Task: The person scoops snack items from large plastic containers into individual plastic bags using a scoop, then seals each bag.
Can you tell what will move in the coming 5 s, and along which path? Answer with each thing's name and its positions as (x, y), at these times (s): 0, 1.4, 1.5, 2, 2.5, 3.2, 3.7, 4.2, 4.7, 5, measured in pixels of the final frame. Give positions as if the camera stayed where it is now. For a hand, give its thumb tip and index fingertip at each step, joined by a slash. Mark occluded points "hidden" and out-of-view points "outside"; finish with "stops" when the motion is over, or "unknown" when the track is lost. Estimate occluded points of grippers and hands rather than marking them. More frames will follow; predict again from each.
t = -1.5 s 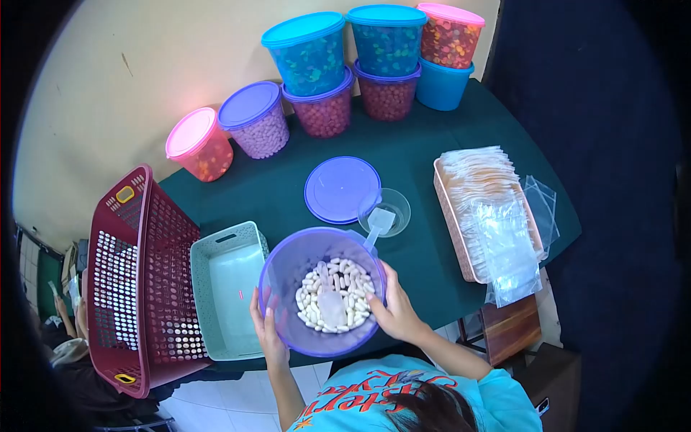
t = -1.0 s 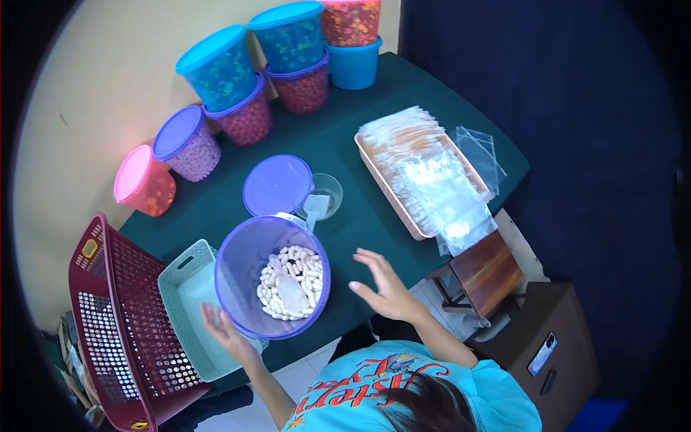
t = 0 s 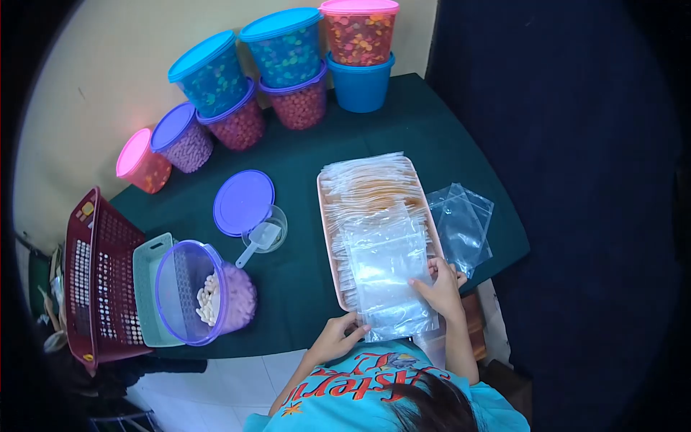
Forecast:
clear zip bag: (389, 279) (189, 383) (183, 385) (143, 371) (146, 361) (125, 330) (134, 307) (138, 298) (148, 311) (141, 321)
left hand: (368, 327)/(364, 325) (136, 390)/(159, 341) (131, 390)/(151, 343) (124, 390)/(129, 324) (122, 381)/(126, 314) (117, 361)/(125, 310) (113, 336)/(124, 308) (116, 310)/(102, 289) (170, 339)/(131, 293) (140, 339)/(121, 297)
right hand: (409, 284)/(427, 269) (200, 377)/(202, 377) (194, 380)/(196, 380) (137, 354)/(118, 343) (130, 336)/(115, 330) (125, 348)/(118, 343) (130, 305)/(134, 307) (142, 296)/(147, 301) (141, 323)/(147, 322) (144, 288)/(148, 286)

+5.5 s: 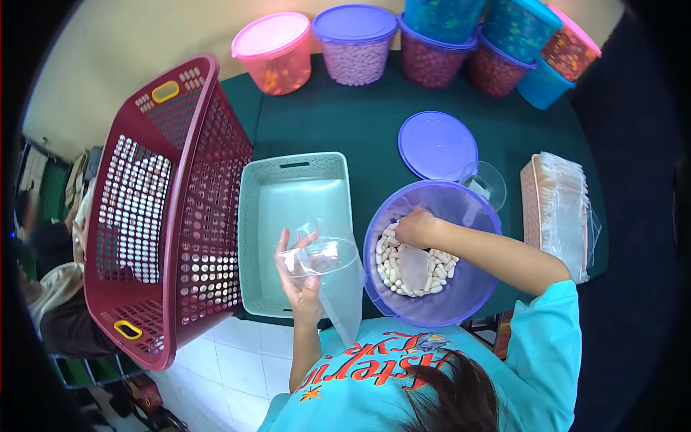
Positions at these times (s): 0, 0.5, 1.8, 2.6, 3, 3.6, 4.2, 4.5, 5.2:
clear zip bag: (327, 275) (330, 274) (281, 286) (379, 280) (371, 283) (351, 293) (358, 299) (368, 297) (367, 290)
translucent plastic scoop: (413, 262) (422, 267) (411, 262) (470, 227) (447, 222) (396, 236) (412, 278) (450, 253) (452, 218)
left hand: (317, 275)/(280, 231) (346, 299)/(293, 228) (317, 329)/(239, 239) (395, 323)/(353, 239) (398, 324)/(355, 241) (377, 338)/(321, 252) (377, 342)/(331, 257) (379, 341)/(337, 256) (384, 332)/(341, 246)
right hand: (414, 241)/(411, 243) (408, 240)/(409, 237) (423, 247)/(407, 249) (521, 213)/(497, 208) (433, 277)/(423, 262) (410, 234)/(404, 229) (426, 258)/(405, 256) (479, 230)/(449, 223) (491, 242)/(497, 221)

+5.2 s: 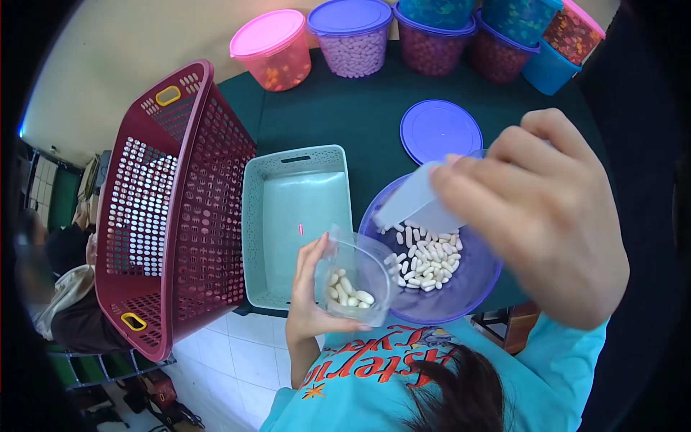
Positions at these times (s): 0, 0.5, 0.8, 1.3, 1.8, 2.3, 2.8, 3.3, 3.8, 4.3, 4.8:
clear zip bag: (354, 281) (265, 293) (295, 287) (354, 273) (370, 273) (375, 269) (375, 273) (372, 280) (373, 285) (375, 275) (377, 275)
translucent plastic scoop: (421, 200) (411, 243) (422, 269) (455, 217) (421, 225) hidden hidden hidden (423, 215) stops
left hand: (372, 324)/(327, 235) (232, 349)/(251, 239) unknown
right hand: (468, 226)/(472, 202) (415, 235)/(417, 234) (430, 251)/(413, 252) (487, 196)/(448, 188) (473, 221)/(451, 205) (474, 294)/(464, 255) (455, 272)/(457, 249) (448, 285)/(443, 274) (441, 271)/(435, 265) (433, 241)/(425, 226) (432, 233)/(422, 222)

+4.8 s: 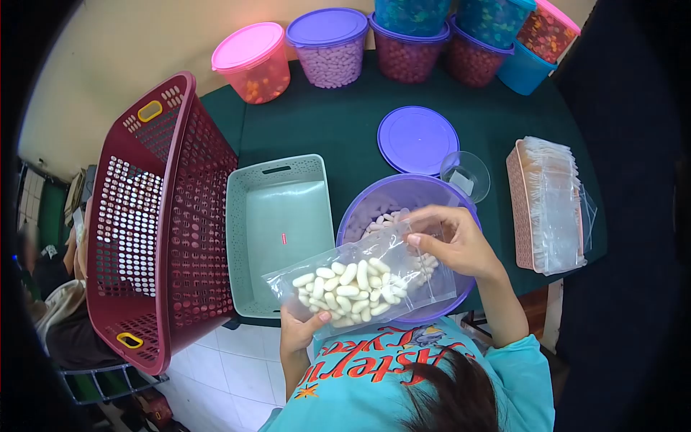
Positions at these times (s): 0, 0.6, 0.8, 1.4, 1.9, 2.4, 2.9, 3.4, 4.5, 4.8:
clear zip bag: (362, 281) (361, 277) (359, 280) (354, 281) (350, 278) (347, 271) (345, 274) (352, 278) (314, 284) (289, 279)
left hand: (330, 313)/(316, 278) (327, 310)/(312, 274) (326, 311)/(311, 276) (321, 308)/(308, 272) (318, 304)/(304, 268) (315, 305)/(303, 270) (315, 308)/(303, 274) (322, 313)/(311, 280) (310, 396)/(291, 333) (253, 360)/(249, 323)
right hand: (412, 238)/(402, 228) (419, 231)/(408, 222) (412, 241)/(403, 235) (410, 253)/(401, 247) (411, 262)/(400, 245) (413, 278)/(398, 263) (415, 288)/(409, 275) (412, 264)/(404, 249) (342, 324)/(341, 295) (321, 301)/(326, 261)

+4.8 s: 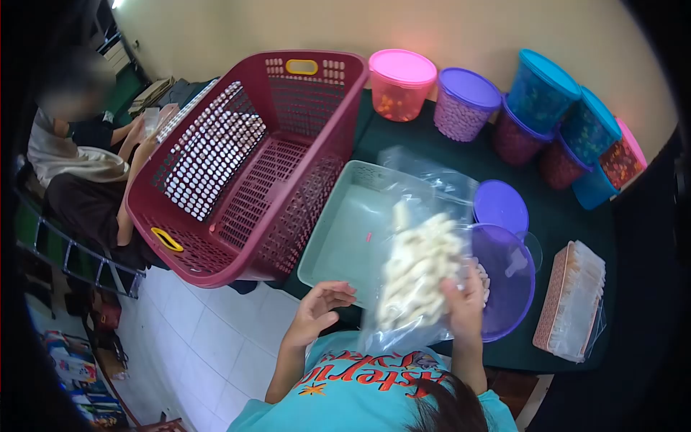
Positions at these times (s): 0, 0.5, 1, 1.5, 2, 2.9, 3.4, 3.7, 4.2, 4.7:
clear zip bag: (419, 257) (213, 124) (232, 228) (181, 207) hidden hidden hidden hidden hidden hidden
clear zip bag: hidden hidden hidden hidden hidden (597, 325) (589, 313) (588, 321) (579, 351) (561, 375)
left hand: (337, 316)/(343, 284) (283, 306)/(288, 289) (246, 309)/(253, 295) (284, 321)/(298, 305) (377, 409)/(392, 394) (546, 365)/(554, 355) (547, 349)/(550, 337) (548, 349)/(548, 335) (567, 350)/(561, 325) (517, 389)/(522, 379)
right hand: (439, 283)/(448, 257) (232, 144)/(238, 113) (242, 222)/(256, 217) (191, 234)/(195, 198) outside (545, 379)/(555, 371) (575, 336)/(595, 330) (588, 341)/(594, 341) (592, 352)/(596, 346) (575, 352)/(577, 347)

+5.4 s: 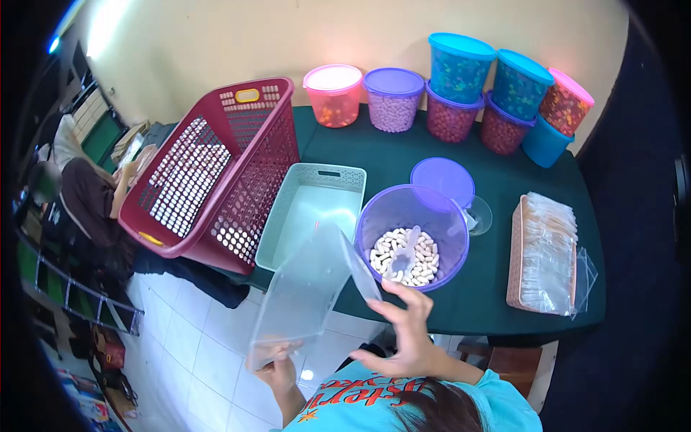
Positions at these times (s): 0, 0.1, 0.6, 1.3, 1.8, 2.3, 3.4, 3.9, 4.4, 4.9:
clear zip bag: (308, 289) (310, 274) (367, 244) (376, 208) (379, 227) (367, 217) (334, 217) (342, 213) (349, 222) (341, 224)
translucent plastic scoop: (404, 256) (404, 256) (404, 256) (404, 256) (404, 256) hidden (399, 244) (389, 236) (401, 274) (407, 242)
left hand: (281, 354)/(279, 348) (289, 340)/(288, 335) (368, 307)/(356, 307) (330, 234)/(311, 209) (315, 236)/(315, 228) (359, 258)/(332, 172) (342, 267)/(321, 196) (344, 278)/(329, 195) (345, 282)/(334, 204) (342, 276)/(328, 200)
right hand: (356, 352)/(374, 302) (336, 350)/(354, 292) (371, 323)/(361, 274) (429, 256)/(405, 236) (432, 248)/(420, 234) (412, 230)/(403, 217) (413, 240)/(412, 239) (403, 236)/(402, 226) (406, 271)/(412, 269) (412, 228)/(422, 240)

